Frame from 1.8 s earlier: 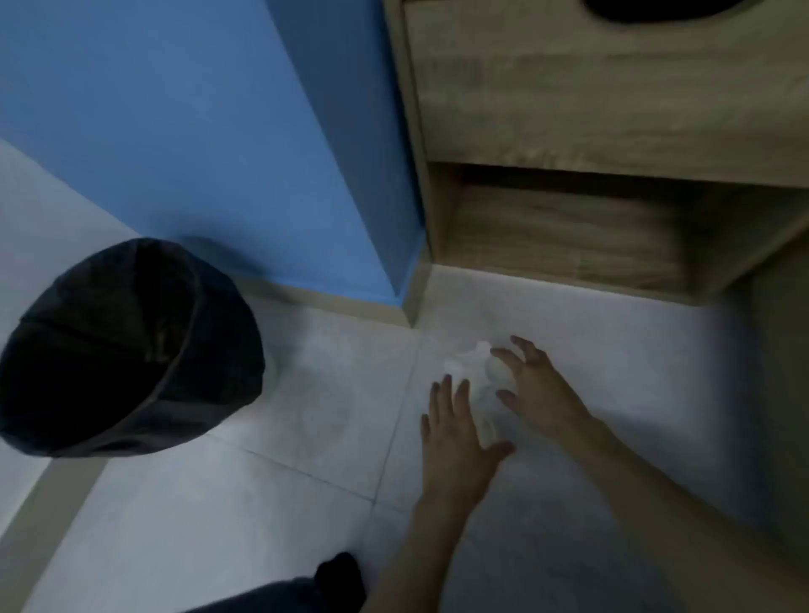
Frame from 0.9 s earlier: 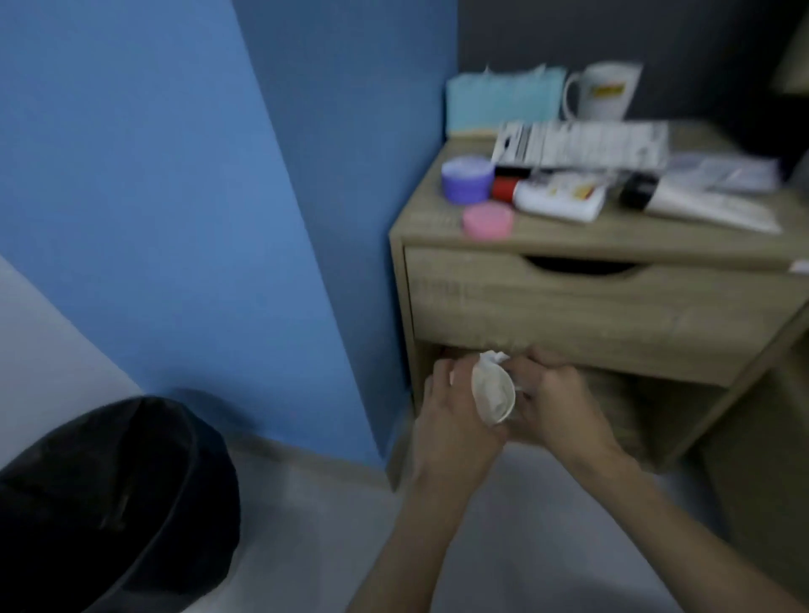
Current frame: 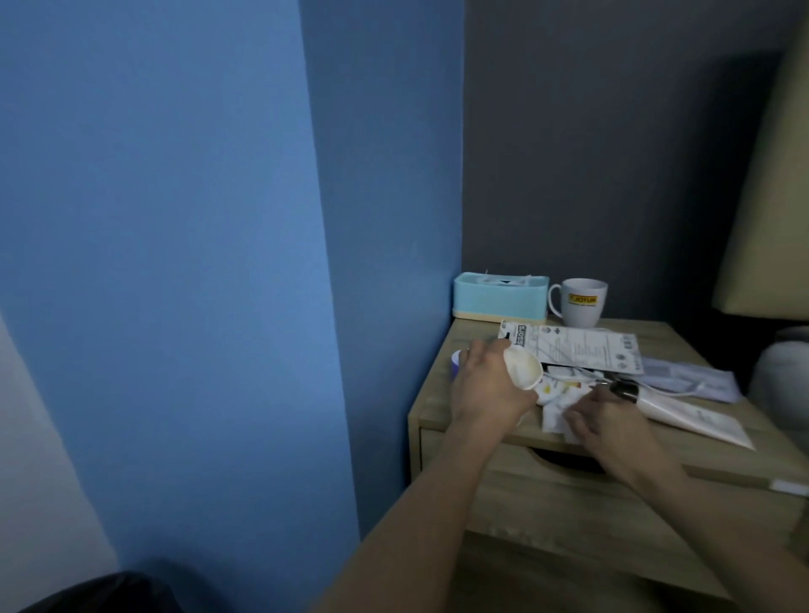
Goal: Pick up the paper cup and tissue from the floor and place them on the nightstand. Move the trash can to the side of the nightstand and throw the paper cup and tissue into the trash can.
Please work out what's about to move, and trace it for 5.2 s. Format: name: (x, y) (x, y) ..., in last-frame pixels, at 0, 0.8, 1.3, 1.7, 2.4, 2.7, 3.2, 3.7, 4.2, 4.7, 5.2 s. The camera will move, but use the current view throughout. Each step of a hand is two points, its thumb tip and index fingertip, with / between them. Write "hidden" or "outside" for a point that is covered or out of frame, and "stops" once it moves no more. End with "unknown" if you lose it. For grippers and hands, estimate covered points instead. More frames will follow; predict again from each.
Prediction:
white paper cup: (520, 372) (549, 375) (550, 367) (549, 378) stops
crumpled white tissue: (562, 404) (589, 405) (588, 392) (591, 405) stops
trash can with black liner: (107, 597) (107, 597) (107, 597) (107, 597) (107, 597) (107, 597) (107, 597) (107, 597) (107, 597) outside outside
left hand: (535, 392)/(512, 342) (565, 386)/(533, 343) (572, 364)/(531, 318) (532, 485)/(529, 417) outside unknown
right hand: (570, 412)/(572, 431) (602, 438)/(593, 435) (587, 429)/(587, 419) (614, 494)/(628, 451) outside unknown

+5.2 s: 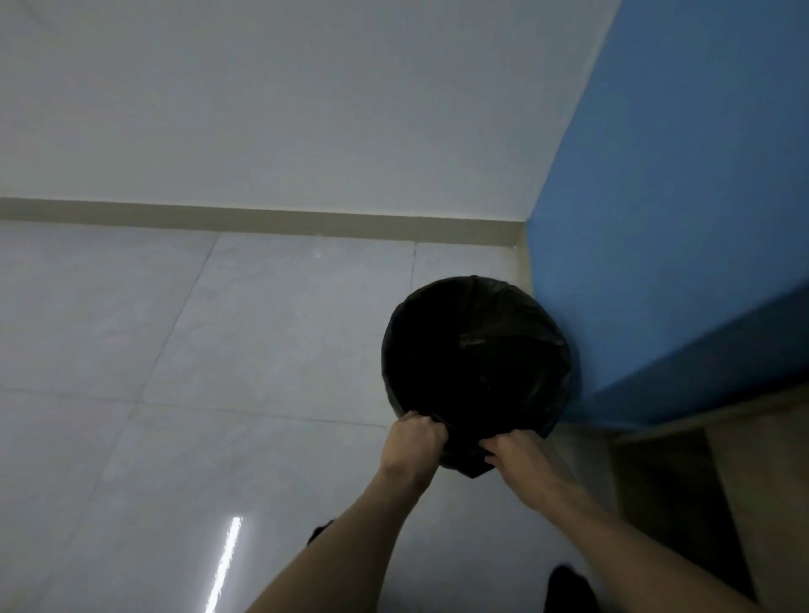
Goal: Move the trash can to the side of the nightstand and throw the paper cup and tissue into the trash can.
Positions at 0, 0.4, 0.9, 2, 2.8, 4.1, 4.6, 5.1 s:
white paper cup: outside outside outside (697, 528) (490, 586) stops
crumpled white tissue: outside outside outside outside hidden outside (688, 481) (486, 529)
trash can with black liner: (477, 370) (527, 573) outside outside (538, 604) outside stops
scissors packaging card: outside outside outside hidden hidden outside outside (553, 556)
left hand: (430, 450)/(435, 442) outside outside (581, 549)/(576, 547) (427, 576)/(429, 567) outside outside outside/(486, 596)
right hand: (489, 450)/(491, 457) outside outside outside outside/(538, 577) outside outside outside

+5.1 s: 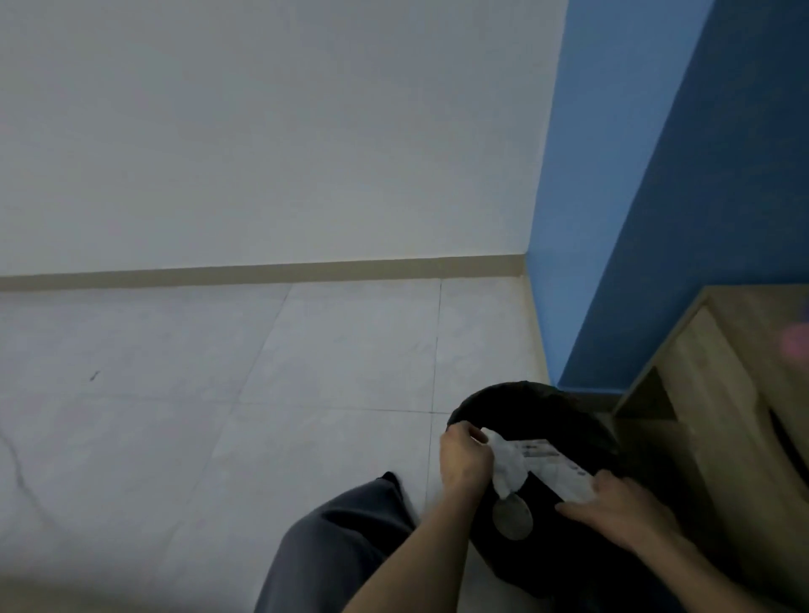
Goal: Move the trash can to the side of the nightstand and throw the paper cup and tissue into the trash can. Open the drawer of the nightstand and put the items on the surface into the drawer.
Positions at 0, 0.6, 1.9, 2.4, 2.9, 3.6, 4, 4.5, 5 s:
crumpled white tissue: (504, 463) (507, 329) stops
trash can with black liner: (541, 483) (534, 473) (499, 319) stops
scissors packaging card: (554, 469) (500, 338) stops
wooden nightstand drawer: (746, 449) (746, 449) (746, 449) (746, 449) (771, 466) (772, 507) (738, 497) (639, 485) (641, 476)
left hand: (476, 449)/(489, 441) (469, 461)/(466, 435) (461, 331)/(469, 328) (591, 361)/(596, 351) (788, 482)/(758, 449) outside/(754, 457) (775, 501)/(717, 452) (660, 488)/(620, 448) outside
right hand: (550, 498)/(591, 483) (586, 478)/(615, 463) (569, 318)/(550, 333) (714, 343)/(692, 338) outside outside outside outside outside

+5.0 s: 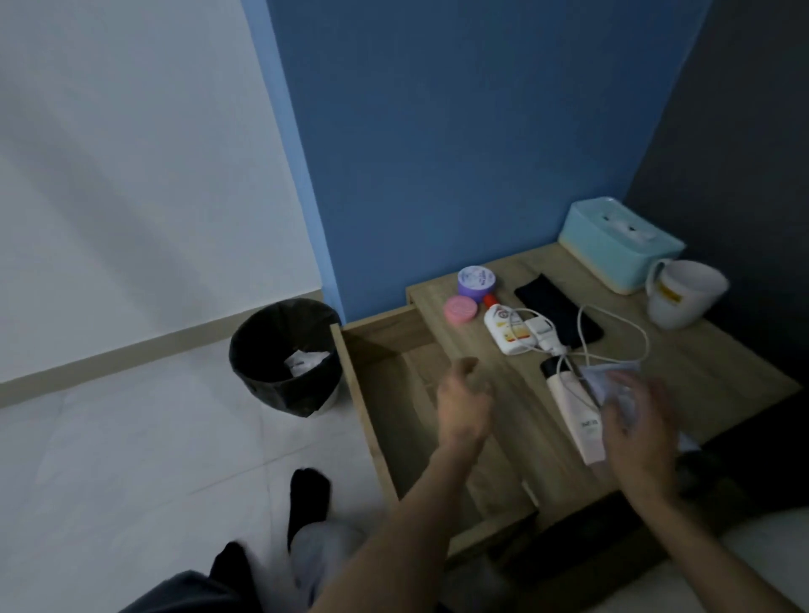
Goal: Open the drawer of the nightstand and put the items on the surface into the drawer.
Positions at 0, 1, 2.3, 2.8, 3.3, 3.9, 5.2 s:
white tube with black cap: (576, 412) (559, 396) (419, 434) (413, 463) (406, 461) (410, 444) (410, 444)
face mask in plastic wrapper: (619, 392) (613, 393) (455, 416) (460, 462) (460, 482) hidden (465, 461)
small pink jar: (460, 308) (460, 308) (460, 308) (460, 308) (460, 308) (460, 308) (422, 368)
white bottle with red cap: (508, 327) (508, 327) (508, 327) (508, 327) (508, 327) (508, 327) (450, 360)
left hand: (495, 383)/(485, 362) (589, 414)/(560, 413) (430, 446)/(425, 453) (420, 468)/(427, 481) (425, 456)/(408, 447) (490, 329)/(479, 305) (435, 371)/(408, 356)
right hand: (617, 394)/(619, 377) (604, 427)/(642, 423) (473, 441)/(476, 421) (479, 462)/(479, 466) (449, 441)/(443, 429) (531, 354)/(520, 333) (440, 378)/(449, 339)

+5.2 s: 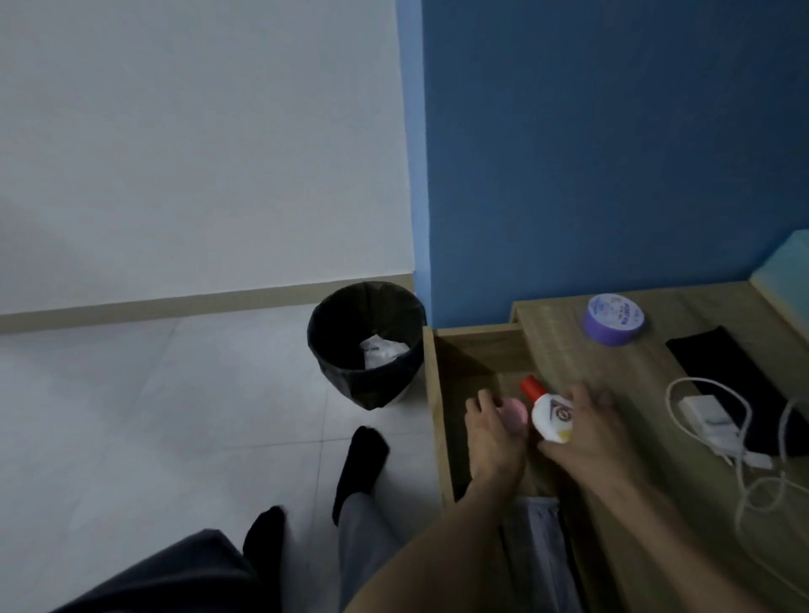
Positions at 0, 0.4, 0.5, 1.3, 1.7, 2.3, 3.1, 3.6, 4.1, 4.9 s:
small pink jar: (512, 415) (468, 431) (468, 433) (472, 433) (472, 433) (472, 433) hidden hidden hidden hidden
white bottle with red cap: (554, 416) (506, 425) (507, 442) (528, 442) stops
purple jar: (613, 319) (613, 319) (613, 319) (613, 319) (618, 316) (602, 349) (474, 354) (484, 382) (486, 398) (493, 402)
black pouch: (742, 386) (742, 386) (742, 386) (742, 386) (706, 360) (686, 371) (504, 371) (503, 456) (494, 462) (503, 460)
left hand: (529, 422)/(496, 391) (486, 434)/(454, 401) (476, 429)/(448, 403) (517, 370)/(505, 333) (628, 338)/(614, 299) (611, 376)/(595, 337) (477, 371)/(467, 339) (494, 406)/(483, 358) (492, 392)/(482, 358) (701, 424)/(657, 376)
right hand: (536, 439)/(558, 389) (490, 443)/(517, 412) (496, 454)/(517, 426) (601, 370)/(615, 337) (679, 363)/(733, 333) (661, 392)/(692, 337) (479, 379)/(525, 360) (480, 461)/(526, 435) (472, 459)/(520, 433) (776, 502)/(805, 515)

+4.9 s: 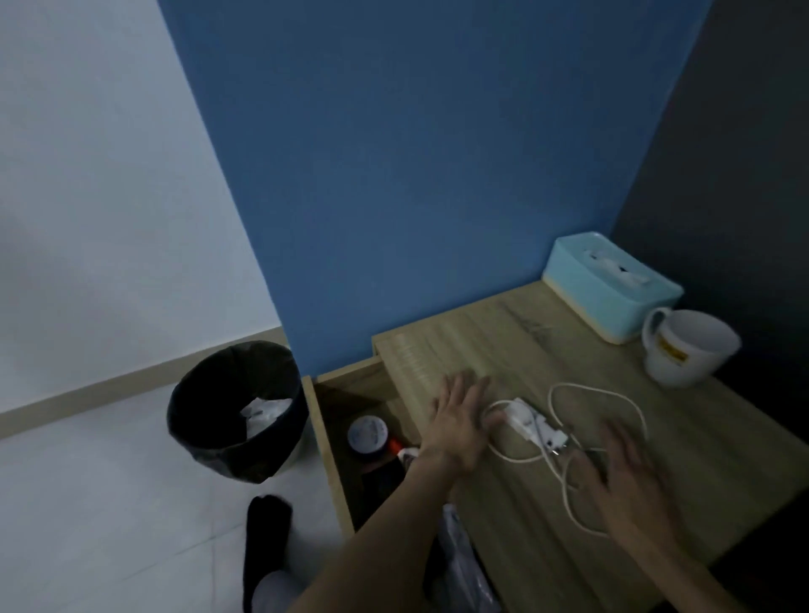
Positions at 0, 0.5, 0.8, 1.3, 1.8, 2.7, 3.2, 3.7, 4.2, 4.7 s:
white charger plug: (533, 423) (533, 423) (533, 423) (545, 433) (549, 439) (460, 375) (392, 432) (395, 458) (383, 447) hidden
left hand: (513, 408)/(488, 374) (549, 467)/(533, 400) (550, 470)/(534, 401) (535, 407)/(541, 400) (554, 452)/(539, 425) (476, 385)/(458, 375) (402, 438)/(390, 440) (401, 461)/(393, 453) (392, 449)/(371, 439) (381, 438)/(371, 409)
right hand: (575, 451)/(601, 451) (586, 457)/(605, 443) (589, 459)/(607, 445) (591, 460)/(606, 448) (590, 459)/(605, 449) (584, 453)/(598, 456) (411, 440)/(418, 406) (415, 439)/(422, 401) stops

